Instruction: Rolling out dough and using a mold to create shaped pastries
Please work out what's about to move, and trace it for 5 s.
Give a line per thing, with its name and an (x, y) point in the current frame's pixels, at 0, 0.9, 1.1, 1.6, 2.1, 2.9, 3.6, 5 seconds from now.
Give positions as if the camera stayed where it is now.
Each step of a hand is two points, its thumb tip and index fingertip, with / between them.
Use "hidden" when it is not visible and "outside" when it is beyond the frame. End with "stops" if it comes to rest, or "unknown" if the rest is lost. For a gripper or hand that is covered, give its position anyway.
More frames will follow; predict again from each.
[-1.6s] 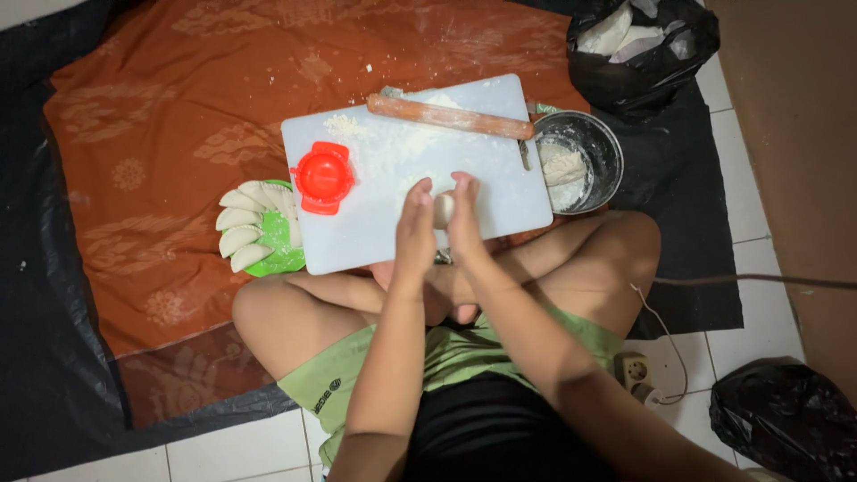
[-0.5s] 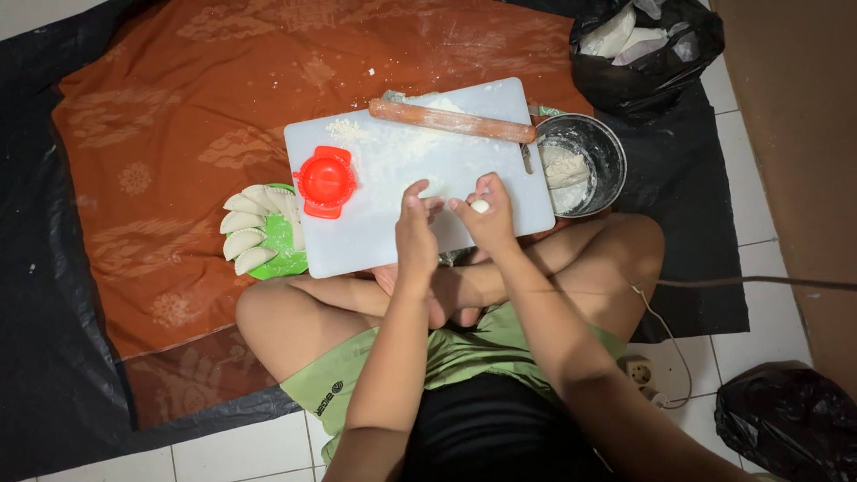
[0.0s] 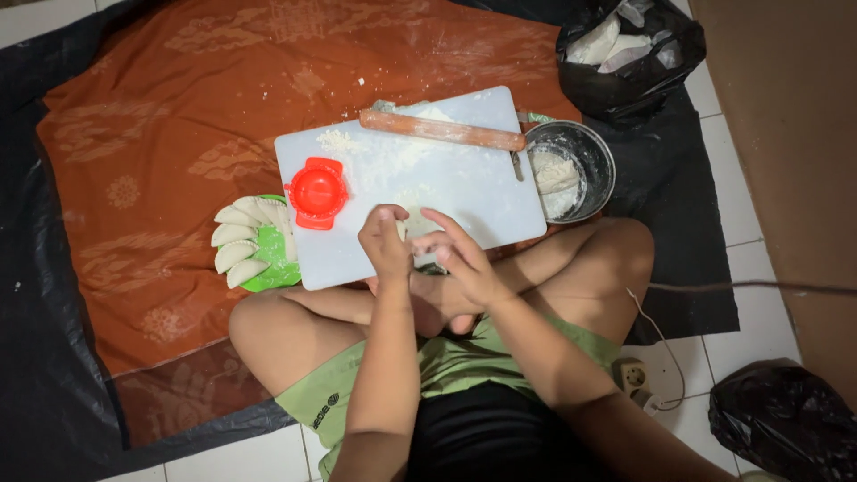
white dough ball: (400, 230) (451, 223) (444, 228) (426, 240) (464, 227) (408, 244) (469, 234) (477, 223)
left hand: (384, 209)/(408, 219) (429, 217)/(437, 194) (422, 208)/(417, 194) (390, 203)/(421, 203) (417, 226)/(432, 216) (382, 223)/(404, 226) (430, 217)/(452, 215) (426, 209)/(432, 206)
right hand: (439, 252)/(425, 210) (471, 191)/(451, 211) (467, 213)/(432, 187) (436, 243)/(410, 223) (436, 220)/(460, 219) (488, 228)/(457, 201) (443, 222)/(458, 234) (452, 212)/(476, 213)

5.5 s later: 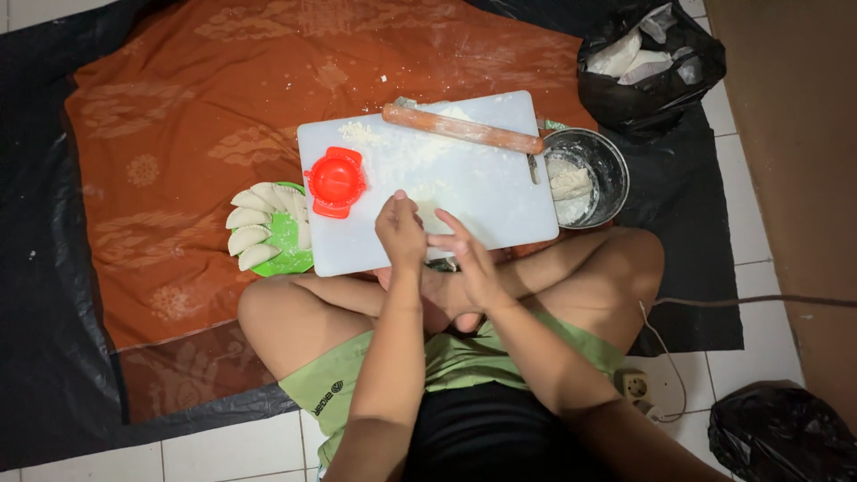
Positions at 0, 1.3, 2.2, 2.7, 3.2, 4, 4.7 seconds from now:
white dough ball: hidden hidden (506, 202) (395, 230) (445, 223) (412, 218) (415, 215)
left hand: (399, 194)/(414, 210) (427, 210)/(422, 200) (424, 196)/(433, 195) (386, 217)/(395, 210) (424, 203)/(423, 195) (416, 200)/(426, 204) (424, 202)/(429, 193)
right hand: (461, 241)/(441, 210) (463, 217)/(447, 195) (488, 187)/(498, 181) (441, 236)/(435, 209) (459, 216)/(437, 214) (469, 234)/(452, 196) (455, 209)/(450, 223)

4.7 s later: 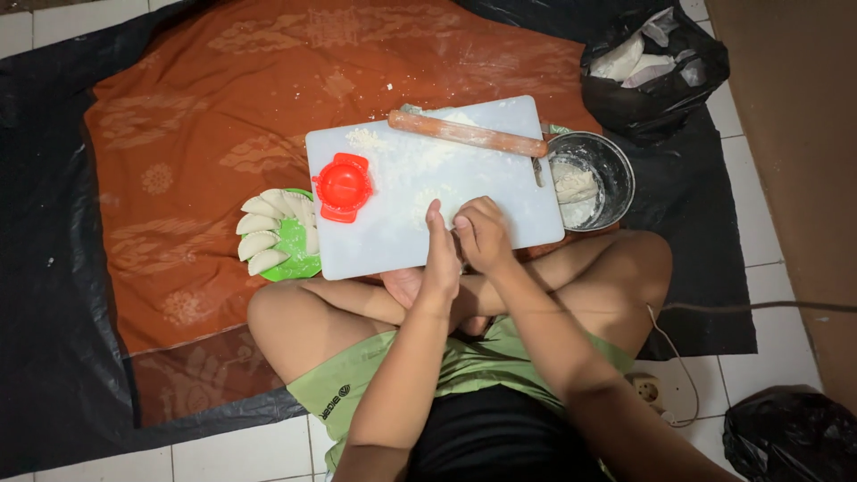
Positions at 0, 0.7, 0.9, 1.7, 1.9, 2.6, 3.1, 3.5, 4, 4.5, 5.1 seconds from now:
white dough ball: (419, 222) (422, 219) (426, 227) (483, 216) (463, 221) (446, 232) (490, 222) (411, 220) (435, 219) (466, 220) (458, 212)
left hand: (428, 209)/(434, 201) (429, 201)/(434, 204) (415, 199)/(426, 213) (418, 199)/(436, 197) (445, 211)/(449, 191) (417, 194)/(440, 195) (445, 205)/(443, 196) (419, 200)/(426, 207) (415, 199)/(433, 201) (446, 216)/(447, 200) (421, 197)/(433, 217)
right hand: (459, 216)/(455, 230) (488, 229)/(461, 190) (511, 220)/(470, 208) (455, 205)/(477, 209) (491, 187)/(471, 185) (482, 255)/(436, 219) (470, 205)/(474, 237) (483, 233)/(449, 196) (455, 229)/(437, 221) (497, 194)/(478, 195) (465, 257)/(456, 205)

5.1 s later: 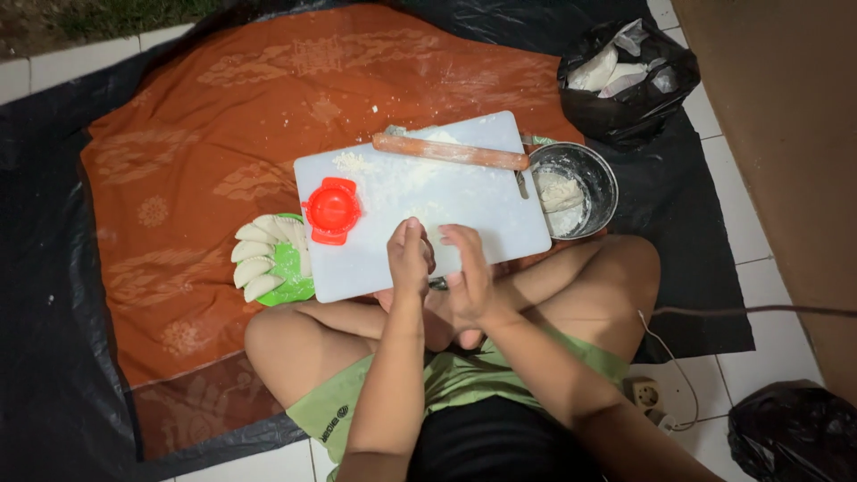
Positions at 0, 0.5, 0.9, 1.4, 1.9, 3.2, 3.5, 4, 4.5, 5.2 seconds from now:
white dough ball: (448, 232) (440, 225) (439, 235) (422, 244) (462, 250) (470, 241) (449, 234) (403, 264) (461, 243) (413, 258)
left hand: (411, 220)/(424, 239) (434, 226)/(435, 208) (437, 233)/(436, 215) (391, 212)/(428, 224) (393, 236)/(413, 233) (404, 226)/(430, 225) (440, 234)/(447, 221) (376, 232)/(409, 251) (402, 223)/(425, 226) (410, 228)/(420, 256)
right hand: (453, 275)/(444, 226) (441, 229)/(448, 224) (462, 216)/(443, 220) (474, 263)/(447, 237) (435, 240)/(448, 249) (445, 234)/(462, 242) (440, 232)/(446, 229) (442, 263)/(413, 242) (435, 235)/(456, 242) (464, 243)/(434, 229)

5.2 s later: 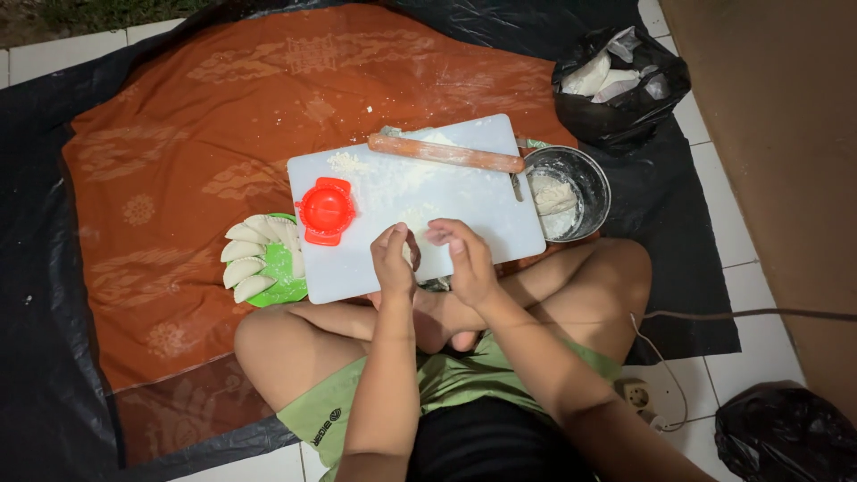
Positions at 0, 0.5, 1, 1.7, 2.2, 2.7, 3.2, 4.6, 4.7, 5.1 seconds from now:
white dough ball: (407, 253) (417, 243) (428, 233) (455, 238) (475, 241) (414, 254) hidden (430, 236) (461, 247) (493, 247)
left hand: (404, 223)/(414, 251) (401, 232)/(404, 219) (429, 231)/(412, 209) (415, 231)/(408, 229) (428, 233)/(411, 217) (400, 227)/(413, 237) (411, 223)/(413, 227) (403, 228)/(413, 217) (407, 230)/(425, 214) (354, 225)/(346, 212)
right hand: (459, 238)/(429, 224) (430, 229)/(430, 241) (461, 218)/(440, 206) (440, 252)/(421, 252) (452, 224)/(460, 242) (465, 254)/(425, 257) (425, 252)/(420, 251) (430, 241)/(428, 247) (441, 229)/(446, 255) (471, 231)/(482, 263)

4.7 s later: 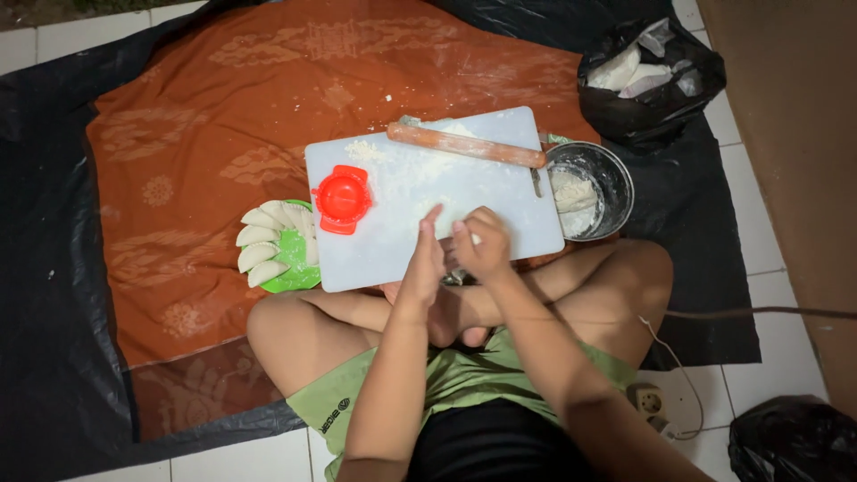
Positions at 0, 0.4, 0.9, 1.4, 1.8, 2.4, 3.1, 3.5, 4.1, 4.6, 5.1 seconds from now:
white dough ball: (475, 238) (507, 241) (461, 241) (436, 241) (428, 238) (413, 234) (472, 232) (450, 235) (458, 238) (465, 240) (424, 245)
left hand: (423, 218)/(440, 204) (369, 212)/(362, 198) (437, 238)/(440, 220) (410, 213)/(446, 232) (432, 216)/(448, 203) (418, 215)/(429, 222) (432, 213)/(450, 213) (460, 239)/(444, 209) (427, 215)/(433, 222) (457, 231)/(455, 213) (391, 214)/(429, 234)
right hand: (456, 219)/(460, 246) (487, 223)/(495, 255) (492, 218)/(462, 221) (464, 254)/(446, 226) (470, 216)/(465, 226) (480, 236)/(457, 203) (444, 218)/(461, 201) (476, 219)/(463, 206) (458, 247)/(434, 241) (495, 208)/(467, 213) (467, 259)/(439, 233)

